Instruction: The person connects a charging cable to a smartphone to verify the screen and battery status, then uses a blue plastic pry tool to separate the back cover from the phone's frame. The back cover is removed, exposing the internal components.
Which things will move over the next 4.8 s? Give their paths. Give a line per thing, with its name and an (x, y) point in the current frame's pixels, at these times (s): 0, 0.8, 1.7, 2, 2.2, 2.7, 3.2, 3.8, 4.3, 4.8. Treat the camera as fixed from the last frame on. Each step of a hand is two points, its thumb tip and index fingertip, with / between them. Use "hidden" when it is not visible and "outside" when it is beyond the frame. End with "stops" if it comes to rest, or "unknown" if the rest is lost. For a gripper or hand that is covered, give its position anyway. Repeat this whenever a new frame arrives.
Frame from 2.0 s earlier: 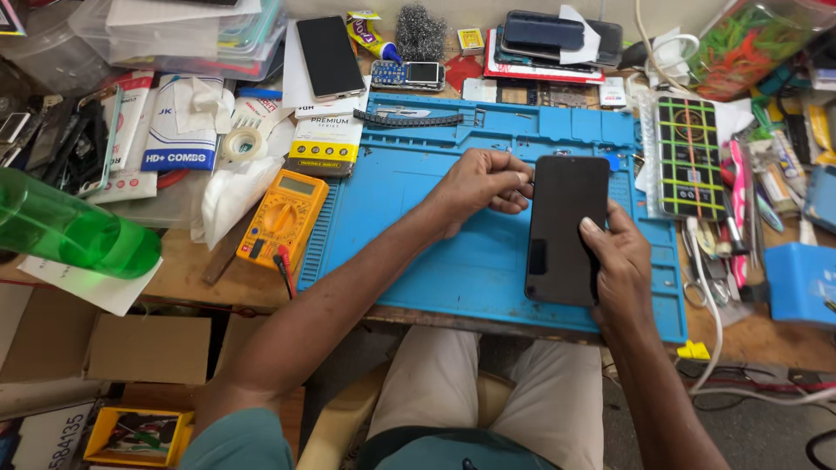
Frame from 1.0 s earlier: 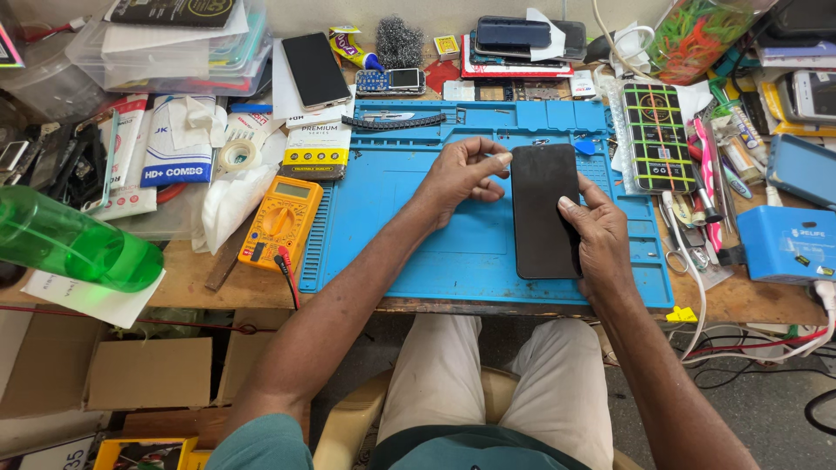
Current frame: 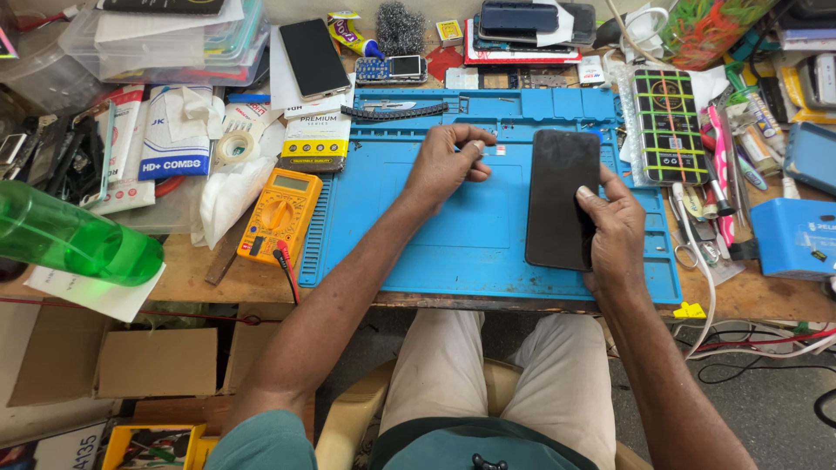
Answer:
black smartphone: (563, 200) (591, 168) (478, 110) (527, 186) (531, 188) (526, 188) (525, 188) (525, 185) (523, 183) (518, 183)
blue plastic pry pick: (596, 133) hidden (587, 125) (626, 138) (634, 188) (605, 192) (598, 190) (580, 184) hidden hidden
small SIM card tray: (496, 150) (463, 159) stops
left hand: (482, 144)/(495, 143) (531, 191)/(530, 178) (437, 97)/(438, 87) (503, 167)/(508, 154) (504, 172)/(510, 160) (501, 172)/(505, 161) (500, 168)/(503, 157) (498, 164)/(493, 158) stops
right hand: (581, 191)/(579, 158) (590, 179)/(625, 154) (587, 142)/(585, 127) (620, 146)/(617, 128) (624, 203)/(632, 172) (600, 203)/(602, 170) (596, 199)/(598, 175) (591, 190)/(585, 170) (588, 192)/(574, 171) (582, 191)/(561, 174)

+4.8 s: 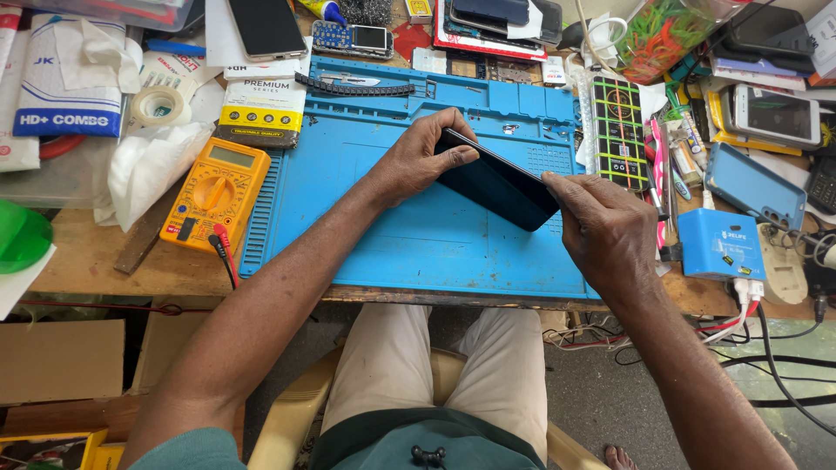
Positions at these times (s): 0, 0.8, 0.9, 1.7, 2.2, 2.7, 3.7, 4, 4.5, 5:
black smartphone: (498, 181) (469, 181) (463, 181) (515, 192) (540, 207) (562, 219) (555, 218) (563, 223) (570, 221) (571, 217)
blue plastic pry pick: hidden hidden hidden (560, 160) (582, 173) (625, 198) (628, 207) (664, 213) (649, 211) (637, 211)
left hand: (478, 157)/(473, 150) (474, 160)/(470, 146) (473, 167)/(471, 135) (511, 175)/(506, 143) (549, 191)/(543, 160) (607, 212)/(604, 178) (598, 220)/(591, 194) (605, 229)/(597, 201) (611, 233)/(598, 203) (612, 231)/(598, 202)
right hand: (565, 197)/(548, 178) (475, 154)/(462, 138) (464, 149)/(454, 134) (559, 168)/(576, 139) (578, 181)/(597, 160) (623, 205)/(644, 195) (621, 211)/(646, 209) (655, 207)/(668, 202) (661, 213)/(669, 205) (648, 218)/(656, 212)

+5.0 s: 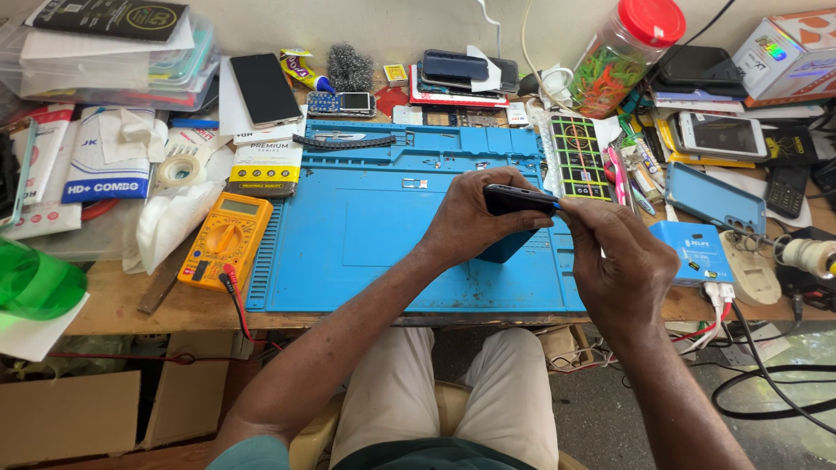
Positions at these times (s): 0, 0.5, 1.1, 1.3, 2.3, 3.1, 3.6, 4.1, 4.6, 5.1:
black smartphone: (515, 219) (507, 218) (507, 202) (475, 214) (448, 228) (443, 221) (436, 224) (432, 225) (427, 226) (419, 226)
blue plastic pry pick: (558, 205) (546, 199) (534, 194) (530, 192) (514, 208) hidden hidden hidden hidden hidden
left hand: (548, 226)/(535, 205) (538, 219)/(529, 199) (511, 225)/(512, 188) (455, 239)/(476, 189) (434, 242)/(471, 203) (427, 240)/(436, 205) (415, 235)/(422, 216) (415, 236)/(421, 218) (414, 236)/(420, 219) (416, 236)/(417, 224)
right hand: (568, 210)/(571, 203) (540, 215)/(516, 194) (528, 167)/(528, 154) (529, 197)/(538, 186) (512, 211)/(521, 204) (488, 207)/(496, 206) (467, 212)/(469, 207) (451, 216)/(451, 209) (432, 216)/(432, 210) (410, 217)/(406, 210)

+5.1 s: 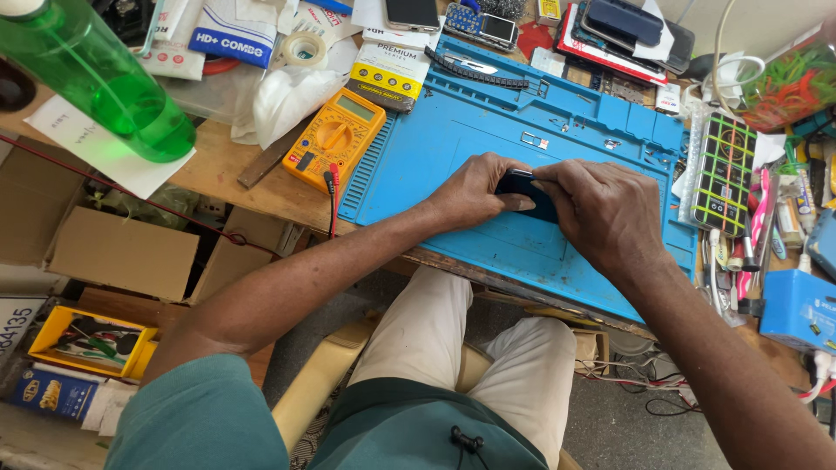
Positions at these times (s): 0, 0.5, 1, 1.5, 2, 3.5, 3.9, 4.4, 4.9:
black smartphone: (536, 197) (522, 198) (603, 187) (632, 205) (605, 185) (536, 216) stops
blue plastic pry pick: hidden hidden (648, 166) (653, 188) (664, 208) hidden hidden hidden hidden
left hand: (529, 206)/(534, 194) (529, 206)/(537, 182) (616, 176)/(620, 144) (630, 201)/(642, 169) (590, 148)/(590, 119) (469, 226)/(509, 164) (468, 227)/(509, 165) (470, 217)/(504, 185) (477, 221)/(510, 184)
right hand: (544, 185)/(545, 176) (522, 178)/(526, 171) (652, 171)/(673, 168) (676, 196)/(694, 191) (676, 212)/(679, 198) (552, 265)/(562, 213) (552, 263)/(560, 210) (555, 254)/(558, 207) (558, 254)/(560, 207)

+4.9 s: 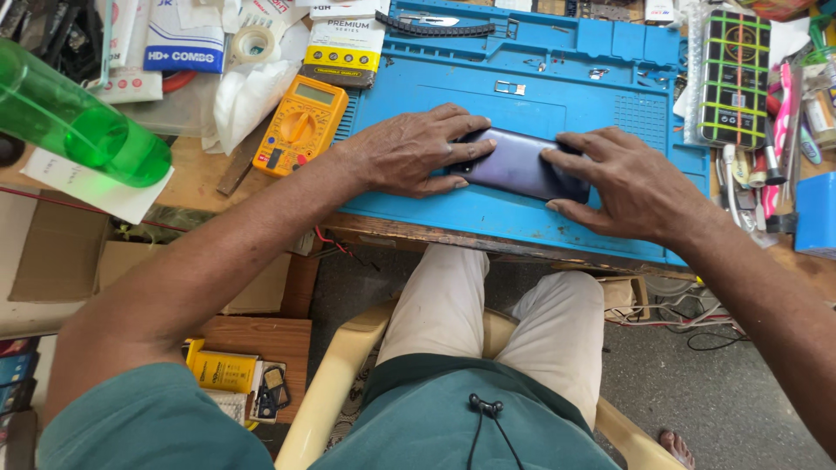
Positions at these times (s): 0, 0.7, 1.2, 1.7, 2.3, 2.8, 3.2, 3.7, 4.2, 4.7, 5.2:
black smartphone: (519, 164) (520, 157) (513, 135) (505, 132) (514, 163) (512, 171) stops
purple phone back cover: (519, 163) (520, 155) (516, 132) (508, 129) (515, 157) (521, 149) (527, 138) (529, 121) (542, 109) (532, 98) (537, 100)
left hand: (461, 187)/(489, 141) (461, 164)/(484, 84) (504, 137)/(468, 52) (491, 155)/(465, 52) (441, 185)/(460, 108) (448, 176)/(477, 94) (461, 144)/(473, 103) (470, 100)/(479, 98) (466, 96)/(464, 99) (463, 92)/(467, 90) (461, 98)/(464, 86)
right hand: (554, 206)/(548, 155) (555, 207)/(547, 133) (540, 182)/(532, 137) (525, 202)/(527, 121) (554, 208)/(531, 135) (555, 199)/(544, 127) (558, 170)/(548, 129) (582, 122)/(572, 115) (588, 108)/(589, 92) (537, 117)/(515, 100) (570, 184)/(575, 147)

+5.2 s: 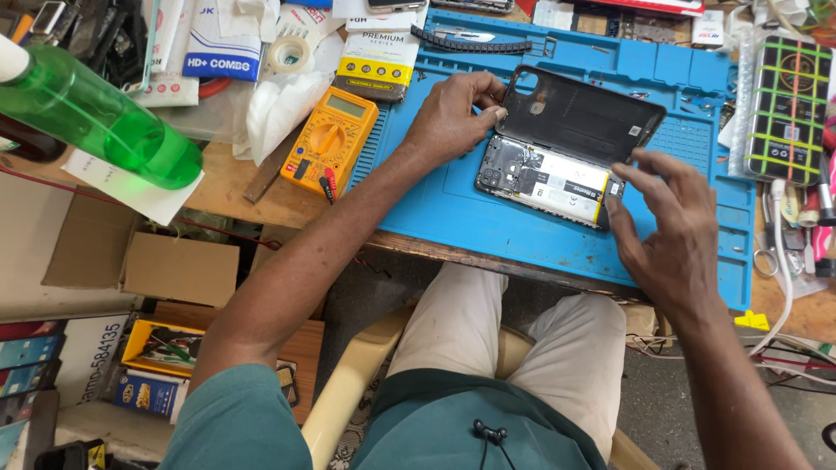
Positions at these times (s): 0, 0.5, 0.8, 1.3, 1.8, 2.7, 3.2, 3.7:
purple phone back cover: (580, 117) (582, 93) (629, 9) (602, 97) (598, 112) (583, 67) (553, 58) (569, 72)
left hand: (501, 112)/(504, 100) (500, 88)/(501, 83) (513, 17)/(518, 6) (517, 88)/(521, 83) (522, 111)/(527, 104) (498, 79)/(502, 70) (486, 71)/(493, 57) (496, 79)/(506, 53)
right hand: (610, 206)/(619, 170) (639, 210)/(669, 178) (649, 211)/(679, 177) (653, 214)/(683, 180) (618, 185)/(617, 146) (716, 248)/(733, 178) (670, 302)/(684, 287) outside

